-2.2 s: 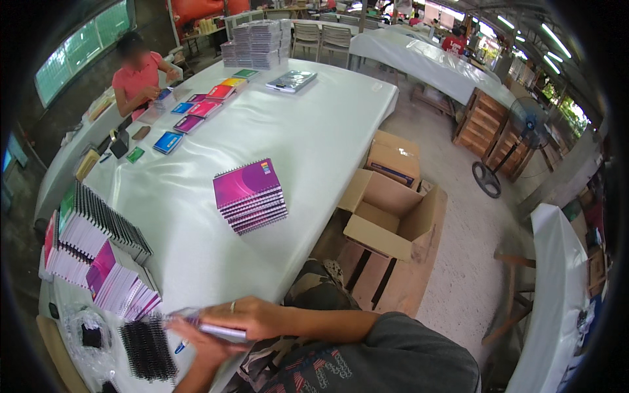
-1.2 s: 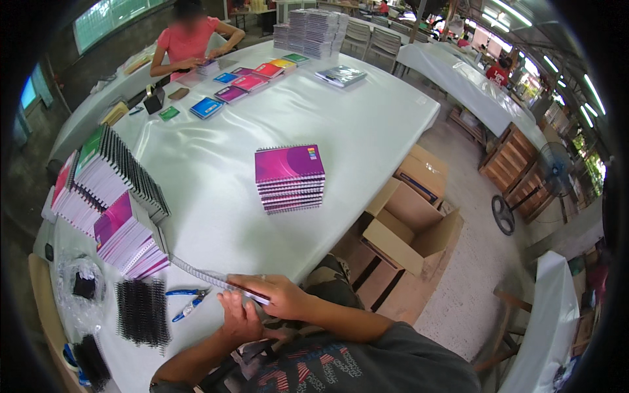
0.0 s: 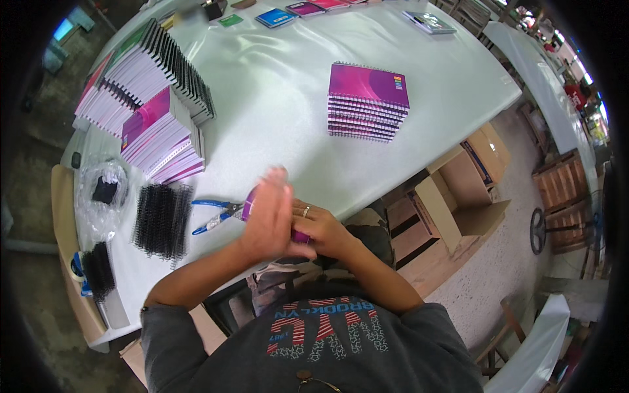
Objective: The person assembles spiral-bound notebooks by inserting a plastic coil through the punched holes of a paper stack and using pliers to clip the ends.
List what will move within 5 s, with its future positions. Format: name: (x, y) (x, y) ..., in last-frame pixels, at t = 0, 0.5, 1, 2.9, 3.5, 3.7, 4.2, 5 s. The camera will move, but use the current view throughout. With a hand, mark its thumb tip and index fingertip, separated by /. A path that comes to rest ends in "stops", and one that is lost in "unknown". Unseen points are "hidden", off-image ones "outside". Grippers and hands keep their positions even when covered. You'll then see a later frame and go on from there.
purple notebook: (275, 218) (274, 216) (305, 225) (305, 203) (301, 199) (308, 208) (302, 208) (304, 203)
black spiral coil: (224, 191) (219, 189) (213, 187) (310, 183) (298, 182) (315, 198) (306, 196) (310, 182)
left hand: (307, 245)/(267, 180) (315, 264)/(287, 189) (318, 261)/(289, 196) (301, 193)/(302, 185) (296, 193)/(297, 183) (300, 202)/(300, 194) (298, 200)/(289, 196) (285, 187)/(287, 178)
right hand: (298, 227)/(277, 207) (296, 223)/(280, 203) (292, 224)/(284, 202) (305, 196)/(309, 185) (302, 205)/(304, 167) (309, 228)/(309, 193) (295, 217)/(294, 180) (301, 193)/(308, 176)

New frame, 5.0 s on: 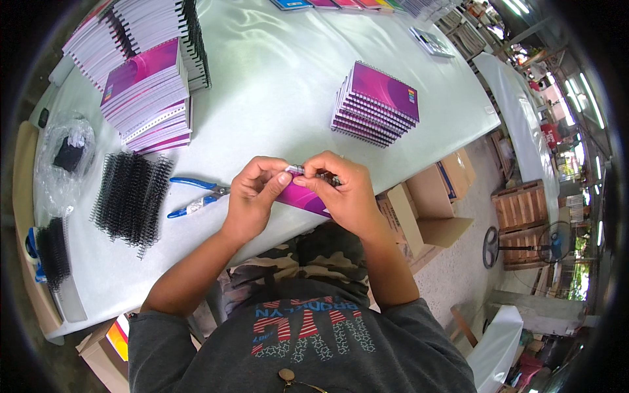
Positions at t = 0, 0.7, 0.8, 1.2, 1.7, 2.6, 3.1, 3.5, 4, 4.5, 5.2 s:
purple notebook: (304, 196) (301, 206) (301, 214) (338, 175) (313, 203) (325, 204) (324, 205) (323, 206) (321, 207) (323, 207) (328, 205)
black spiral coil: (313, 174) (312, 184) (307, 190) (348, 178) (301, 200) (314, 208) (314, 208) (313, 208) (311, 210) (311, 211) (317, 200)
blue-handled pliers: (203, 194) (203, 194) (203, 194) (204, 193) (204, 192) (279, 213) (281, 210) (281, 211) (266, 201) (222, 183) (222, 183)
left hand: (285, 176)/(286, 167) (289, 190)/(290, 180) (282, 195)/(281, 186) (277, 219)/(274, 229) (194, 207)/(186, 197) (251, 205)/(284, 213) (256, 199)/(288, 217) (256, 197)/(282, 221) (261, 212)/(255, 215) (275, 191)/(275, 165) (231, 176)/(214, 135)
right hand: (301, 185)/(312, 168) (303, 191)/(307, 177) (297, 198)/(302, 183) (341, 136)/(335, 133) (248, 159)/(277, 165) (267, 166)/(273, 179) (267, 175)/(277, 181) (265, 176)/(276, 182) (265, 172)/(274, 183) (273, 174)/(280, 181) (281, 150)/(293, 163)

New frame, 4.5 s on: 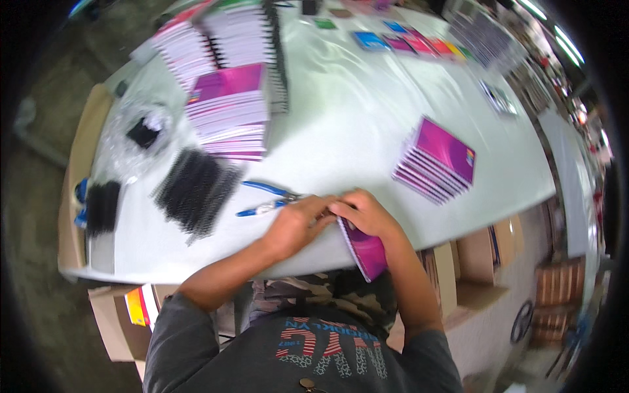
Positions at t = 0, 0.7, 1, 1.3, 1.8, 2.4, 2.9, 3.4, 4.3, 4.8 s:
purple notebook: (364, 248) (362, 244) (399, 234) (423, 225) (459, 135) (444, 145) stops
black spiral coil: (352, 249) (353, 237) (407, 230) (447, 215) (463, 122) (449, 130) stops
purple notebook: (226, 83) (226, 83) (226, 83) (226, 83) (226, 83) (226, 83) (226, 83) (226, 83) (352, 207) (339, 212)
left hand: (327, 223)/(331, 200) (290, 200)/(282, 161) (376, 275)/(393, 222) (390, 227)/(416, 214) (427, 137)/(445, 124) (413, 128)/(413, 126) (413, 136)/(410, 132) (404, 137)/(401, 131) (241, 185)/(235, 171) (226, 180)/(219, 178)
right hand: (328, 207)/(333, 215) (340, 188)/(348, 201) (447, 194)/(427, 202) (471, 236)/(483, 219) (476, 168)/(474, 160) (451, 169)/(463, 167) (464, 171)/(467, 167) (458, 172)/(463, 170) (363, 211)/(356, 192) (348, 220)/(342, 205)

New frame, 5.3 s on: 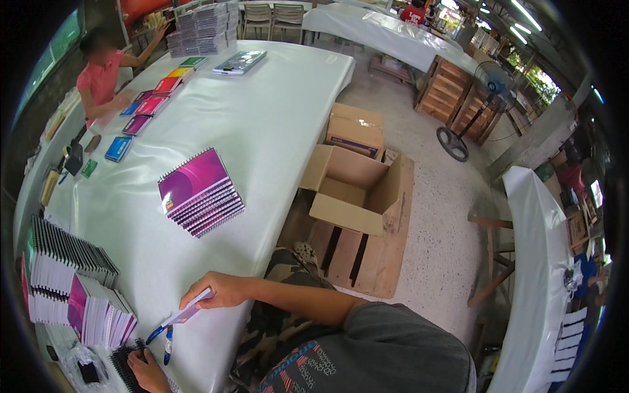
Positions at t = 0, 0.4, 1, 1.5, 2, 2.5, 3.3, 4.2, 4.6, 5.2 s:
purple notebook: (191, 307) (190, 306) (188, 305) (188, 304) (177, 307) (180, 303) (188, 303) (191, 314) (190, 316) (211, 320)
left hand: (140, 350)/(137, 354) (124, 352)/(128, 353) (129, 358)/(139, 361) (147, 357)/(140, 353) (150, 363)/(139, 358) (162, 319)/(170, 324) (157, 316)/(149, 306) (172, 327)/(165, 318) (172, 332)/(163, 322) (189, 326)/(159, 305)
right hand: (200, 307)/(184, 306) (200, 306)/(183, 304) (200, 299)/(187, 293) (202, 294)/(190, 288) (206, 289)/(196, 282) (200, 293)/(191, 287) (205, 303)/(189, 296) (208, 311)/(185, 307) (210, 312)/(188, 308) (224, 323)/(200, 316)

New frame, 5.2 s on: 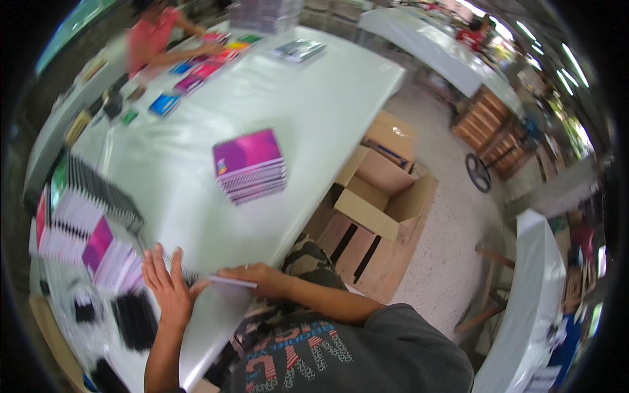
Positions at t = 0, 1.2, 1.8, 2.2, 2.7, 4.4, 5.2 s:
blue-handled pliers: (181, 286) (181, 286) (181, 286) (181, 286) (181, 286) (181, 286) (205, 285)
purple notebook: (232, 281) (253, 299) (255, 290) (248, 291) (251, 257) (257, 283) (292, 311)
black spiral coil: (187, 272) (196, 298) (212, 278) (218, 283) (247, 251) (247, 287) (286, 310)
left hand: (209, 282)/(188, 257) (273, 320)/(229, 294) (277, 322)/(242, 285) (276, 315)/(241, 278) (251, 290)/(236, 263) (234, 300)/(229, 304) (212, 295)/(200, 293)
right hand: (243, 287)/(223, 275) (252, 293)/(237, 285) (251, 300)/(238, 280) (251, 300)/(236, 279) (246, 302)/(235, 248) (250, 284)/(251, 255) (251, 264)/(270, 285)

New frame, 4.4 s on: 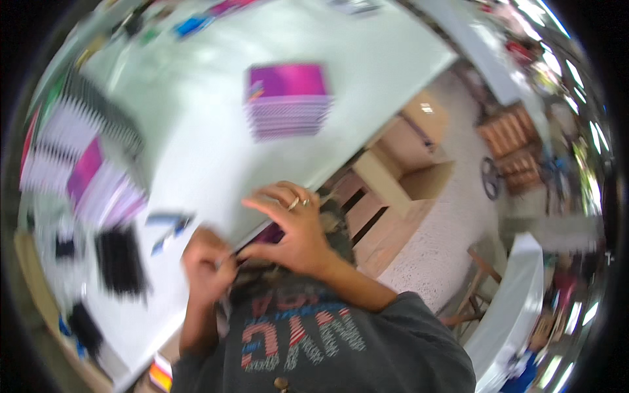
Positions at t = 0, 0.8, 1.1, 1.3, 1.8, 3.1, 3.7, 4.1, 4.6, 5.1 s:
blue-handled pliers: (173, 227) (199, 229) (179, 225) (200, 234) (239, 240) (265, 253) (266, 251) (270, 253) (257, 260) (207, 223)
purple notebook: (263, 238) (297, 276) (285, 291) (287, 288) (316, 234) (309, 245) (307, 244) (308, 244) (304, 249) (305, 254)
black spiral coil: (251, 241) (291, 274) (276, 288) (278, 286) (306, 228) (297, 247) (295, 247) (299, 242) (298, 245) (294, 254)
left hand: (232, 253)/(226, 259) (205, 242)/(191, 238) (183, 231)/(184, 226) (188, 230)/(206, 226) (222, 236)/(250, 233) (248, 242)/(278, 250) (254, 241)/(280, 255) (259, 239)/(288, 256) (245, 240)/(280, 268) (220, 247)/(214, 220)
right hand: (256, 238)/(263, 203) (260, 214)/(276, 240) (250, 237)/(259, 258) (255, 228)/(261, 247) (274, 177)/(284, 205) (254, 200)/(276, 212) (253, 213)/(269, 209) (266, 202)/(282, 213) (265, 195)/(275, 218) (257, 203)/(275, 229)

